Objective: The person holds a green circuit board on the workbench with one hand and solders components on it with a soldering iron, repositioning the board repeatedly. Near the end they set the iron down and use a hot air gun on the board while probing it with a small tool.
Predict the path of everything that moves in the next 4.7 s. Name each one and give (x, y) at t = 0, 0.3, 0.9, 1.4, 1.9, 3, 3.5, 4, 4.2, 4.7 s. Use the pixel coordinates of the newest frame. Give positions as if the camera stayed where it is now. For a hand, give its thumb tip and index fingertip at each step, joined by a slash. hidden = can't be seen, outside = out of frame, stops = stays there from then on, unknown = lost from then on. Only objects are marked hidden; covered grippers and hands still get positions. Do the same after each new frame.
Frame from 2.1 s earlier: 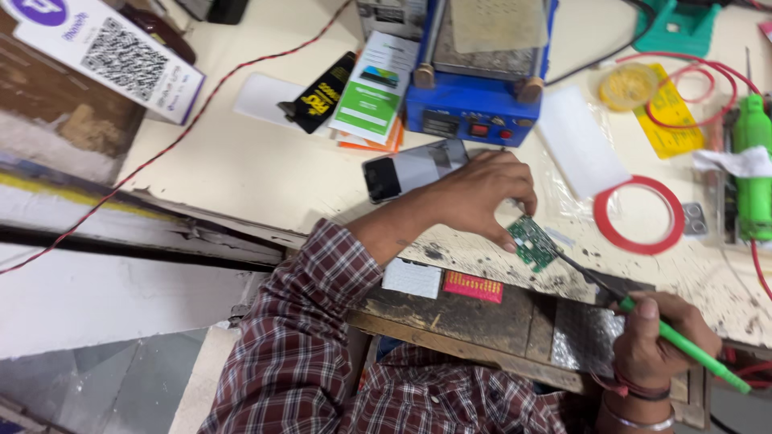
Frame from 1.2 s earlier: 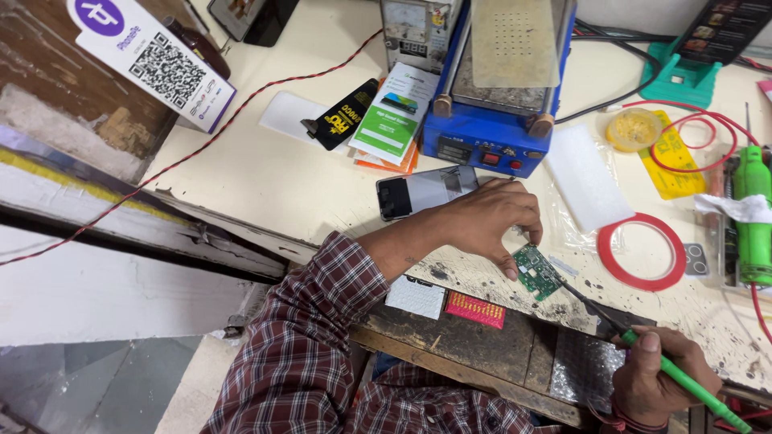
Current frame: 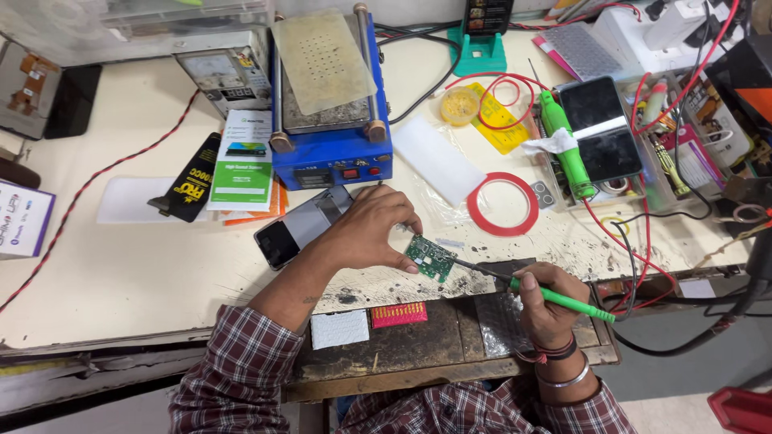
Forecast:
green-handled soldering iron: (543, 293) (544, 292) (544, 288) (540, 290) (539, 281) (546, 263) (533, 262) stops
right hand: (529, 271)/(523, 276) (528, 271)/(523, 276) (530, 267)/(524, 271) (524, 268)/(519, 272) (524, 263)/(518, 266) (531, 249)/(526, 250) (514, 250)/(513, 249) stops

